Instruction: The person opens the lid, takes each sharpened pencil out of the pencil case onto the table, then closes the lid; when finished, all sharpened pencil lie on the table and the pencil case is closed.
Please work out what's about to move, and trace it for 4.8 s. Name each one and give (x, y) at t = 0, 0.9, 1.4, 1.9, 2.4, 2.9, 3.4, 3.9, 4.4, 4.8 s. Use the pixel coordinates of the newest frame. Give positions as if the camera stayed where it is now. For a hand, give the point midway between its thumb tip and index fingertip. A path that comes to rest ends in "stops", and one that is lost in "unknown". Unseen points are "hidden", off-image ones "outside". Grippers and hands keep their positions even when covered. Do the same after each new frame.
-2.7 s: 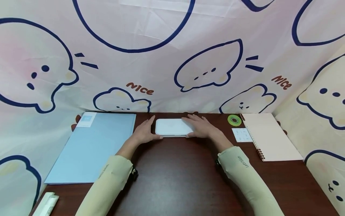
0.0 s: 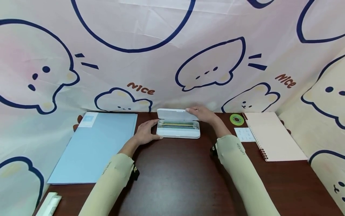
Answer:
right hand: (182, 110) (189, 102) (187, 101) (198, 102) (200, 112) (188, 120) (183, 125) stops

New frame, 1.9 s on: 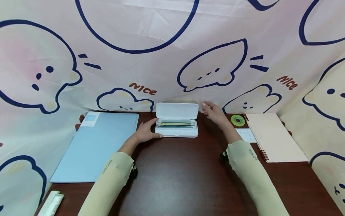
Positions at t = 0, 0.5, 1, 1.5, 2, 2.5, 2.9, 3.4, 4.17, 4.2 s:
yellow pencil: (177, 124) (177, 124) (177, 124) (177, 124) (176, 124) (176, 124) (176, 124) (178, 124) (198, 119) (199, 119)
right hand: (200, 103) (201, 113) (189, 120) (184, 125) (183, 125) (183, 126) (183, 126) (185, 123) (205, 120) (206, 120)

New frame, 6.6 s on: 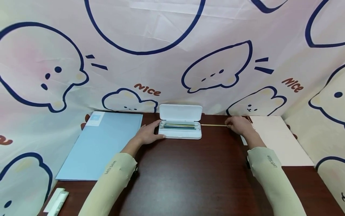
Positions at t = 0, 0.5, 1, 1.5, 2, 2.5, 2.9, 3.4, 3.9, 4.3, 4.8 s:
dark blue pencil: hidden hidden hidden hidden (178, 126) (178, 126) (178, 126) (179, 126) (179, 124) (184, 123) (197, 121)
right hand: (223, 125) (223, 125) (218, 122) (202, 121) (188, 123) (186, 126) (186, 127) (186, 127) (187, 125) (194, 123) (205, 122)

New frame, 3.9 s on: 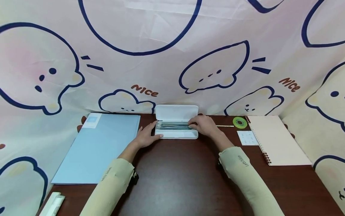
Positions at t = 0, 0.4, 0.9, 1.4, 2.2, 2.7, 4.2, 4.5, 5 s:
dark blue pencil: (177, 125) (182, 123) (195, 122) (206, 121) (215, 126) (216, 129) (215, 126) stops
right hand: (185, 126) (192, 123) (203, 123) (215, 123) (225, 127) (226, 129) (225, 127) (226, 127) (223, 125)

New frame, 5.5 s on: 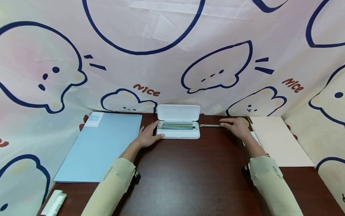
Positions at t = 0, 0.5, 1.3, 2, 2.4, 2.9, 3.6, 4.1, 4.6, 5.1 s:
teal green pencil: hidden hidden (178, 126) (178, 126) (178, 126) (178, 126) (178, 126) (178, 126) (179, 125) (185, 124)
right hand: (217, 122) (206, 124) (192, 125) (184, 126) (184, 128) (185, 129) (186, 130) (185, 128) (187, 126) (193, 125)

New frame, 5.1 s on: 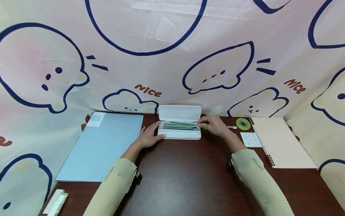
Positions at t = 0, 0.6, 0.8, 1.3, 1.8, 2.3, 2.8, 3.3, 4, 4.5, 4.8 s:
teal green pencil: (186, 124) (193, 124) (197, 123) (207, 123) (215, 125) (220, 129) stops
right hand: (195, 125) (202, 126) (205, 125) (215, 125) (224, 127) (229, 131) (226, 130) stops

